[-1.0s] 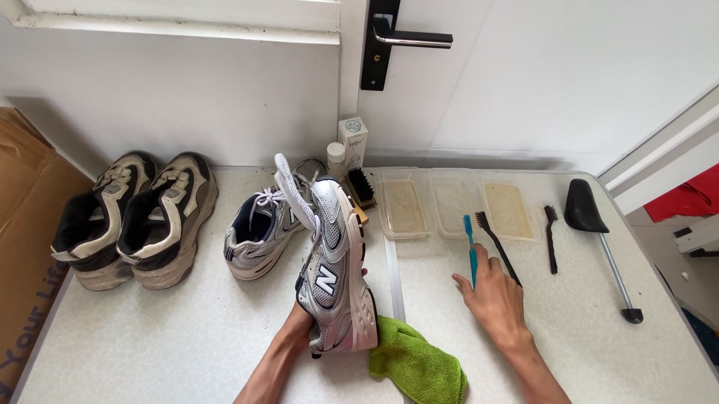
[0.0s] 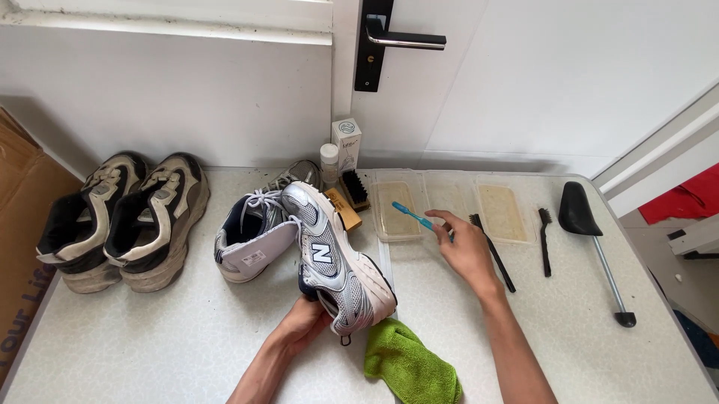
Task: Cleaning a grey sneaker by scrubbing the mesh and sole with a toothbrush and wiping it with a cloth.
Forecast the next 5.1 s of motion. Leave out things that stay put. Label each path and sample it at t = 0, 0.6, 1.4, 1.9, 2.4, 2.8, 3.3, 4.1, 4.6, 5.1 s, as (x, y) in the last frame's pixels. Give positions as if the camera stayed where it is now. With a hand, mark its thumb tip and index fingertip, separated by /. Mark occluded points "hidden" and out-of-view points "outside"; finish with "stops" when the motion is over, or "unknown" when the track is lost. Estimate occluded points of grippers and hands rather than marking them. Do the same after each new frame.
grey New Balance sneaker: (335, 263) (331, 278) (334, 272) stops
blue toothbrush: (422, 221) (405, 265) (391, 293) (381, 292) (386, 287) (382, 295) (376, 292) (389, 294) (390, 286) (388, 281)
left hand: (288, 326)/(281, 290) (346, 309)/(309, 263) (335, 306)/(298, 273) (355, 303)/(296, 260) (351, 312)/(327, 274) (354, 315)/(333, 271) (345, 313)/(334, 272) (340, 317)/(336, 274) stops
right hand: (437, 227)/(425, 217) (412, 263)/(410, 258) (393, 298)/(396, 287) (381, 292)/(396, 291) (386, 287)/(397, 284) (381, 297)/(395, 295) (378, 287)/(394, 287) (389, 291)/(407, 293) (390, 284)/(409, 284) (388, 280)/(403, 280)

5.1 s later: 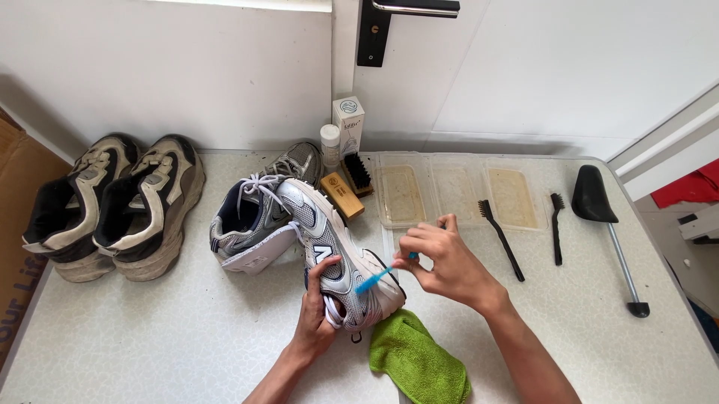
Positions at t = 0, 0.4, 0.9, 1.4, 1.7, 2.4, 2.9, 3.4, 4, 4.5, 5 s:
blue toothbrush: (390, 268) (390, 268) (377, 279) (383, 286) (377, 279) (388, 293) (387, 262) (387, 267) (388, 266) (385, 301) (385, 286)
left hand: (340, 306)/(335, 259) (341, 307)/(335, 260) (338, 305)/(335, 263) (354, 302)/(299, 263) (342, 292)/(329, 260) (347, 293)/(334, 267) (346, 294)/(336, 263) stops
right hand: (390, 267)/(406, 267) (391, 267)/(407, 265) (379, 277)/(388, 277) (381, 281)/(400, 282) (380, 277)/(394, 276) (385, 291)/(409, 289) (389, 261)/(406, 260) (389, 264)/(407, 266) (388, 262)/(409, 265) (381, 300)/(399, 294) (384, 281)/(401, 283)

